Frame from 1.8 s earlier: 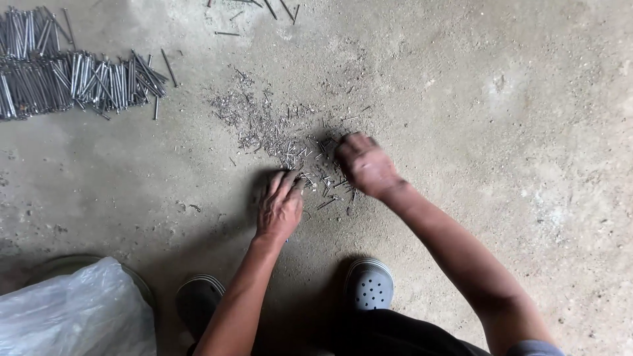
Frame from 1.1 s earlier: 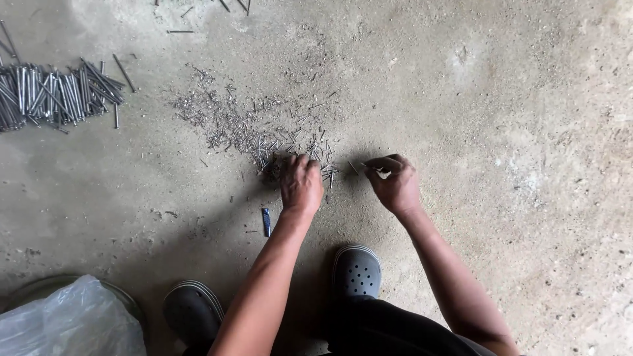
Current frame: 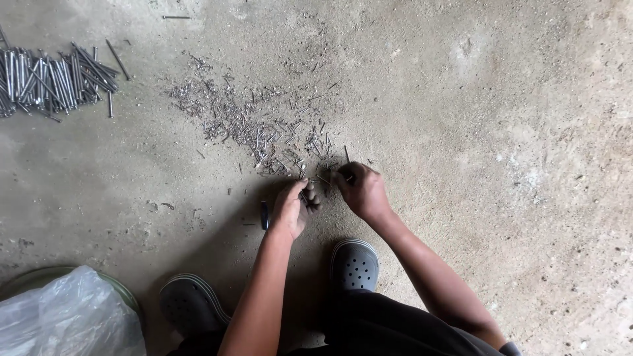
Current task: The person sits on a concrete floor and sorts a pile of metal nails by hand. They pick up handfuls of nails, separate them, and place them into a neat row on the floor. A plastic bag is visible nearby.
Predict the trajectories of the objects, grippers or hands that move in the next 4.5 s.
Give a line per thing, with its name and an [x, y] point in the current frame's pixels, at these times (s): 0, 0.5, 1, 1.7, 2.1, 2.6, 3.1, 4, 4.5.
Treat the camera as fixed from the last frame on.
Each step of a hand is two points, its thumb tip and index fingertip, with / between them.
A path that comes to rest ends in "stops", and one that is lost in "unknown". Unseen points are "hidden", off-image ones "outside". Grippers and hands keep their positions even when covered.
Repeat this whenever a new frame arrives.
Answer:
small bunch of nails: [342, 175] [330, 180] [346, 176] [354, 166] [382, 153] [389, 159] [351, 161] [278, 149] [256, 110]
left hand: [307, 180]/[312, 188] [285, 188]/[289, 168] [273, 204]/[272, 169] [286, 170]/[294, 163] [327, 142]/[332, 139] [343, 152]/[344, 157] [348, 158]/[347, 152] [264, 121]/[281, 138] [240, 91]/[254, 86]
right hand: [334, 175]/[338, 173] [330, 189]/[332, 175] [347, 177]/[347, 172] [354, 167]/[352, 168] [385, 152]/[382, 150] [391, 164]/[388, 164] [356, 165]/[357, 167] [325, 97]/[328, 90] [316, 135]/[321, 128]

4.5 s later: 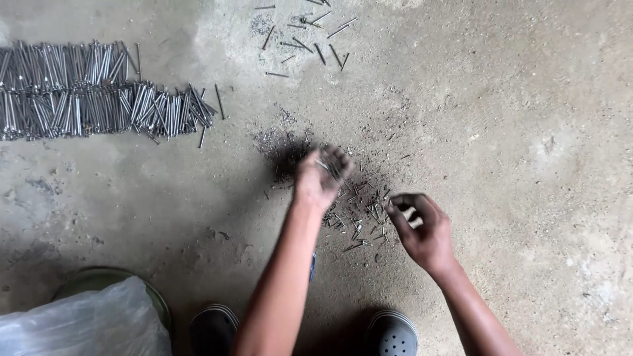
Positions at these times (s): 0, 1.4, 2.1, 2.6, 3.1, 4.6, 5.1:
small bunch of nails: [327, 167] [290, 36] hidden hidden hidden hidden hidden
left hand: [317, 147]/[332, 146] [274, 89]/[283, 81] [320, 234]/[325, 211] [311, 226]/[312, 219] [312, 218]/[314, 216] [310, 230]/[315, 224] [310, 230]/[313, 226]
right hand: [386, 208]/[392, 202] [417, 244]/[418, 237] [347, 236]/[343, 212] [396, 233]/[397, 218] [365, 233]/[365, 229] [375, 227]/[369, 228] [379, 234]/[375, 233]

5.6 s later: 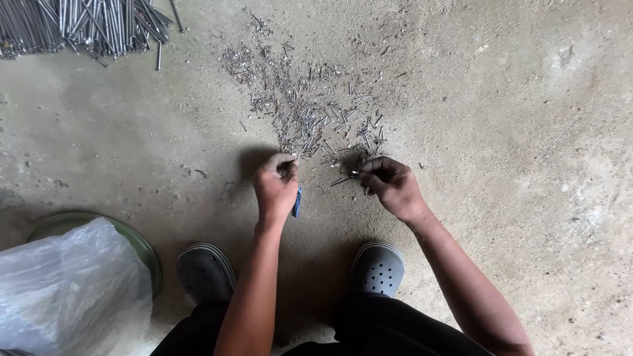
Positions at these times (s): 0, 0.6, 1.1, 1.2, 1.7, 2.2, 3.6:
few short nails: [356, 173] [379, 167] [369, 150] [366, 147] [407, 153] [360, 177] hidden
left hand: [295, 165]/[294, 161] [294, 160]/[297, 159] [320, 164]/[321, 161] [320, 164]/[321, 161] [335, 180]/[338, 177] [341, 182]/[343, 180] [323, 169]/[322, 158]
right hand: [362, 176]/[362, 172] [377, 168]/[380, 164] [364, 153]/[363, 148] [373, 149]/[370, 152] [417, 161]/[403, 151] [359, 182]/[360, 175] [345, 148]/[337, 143]

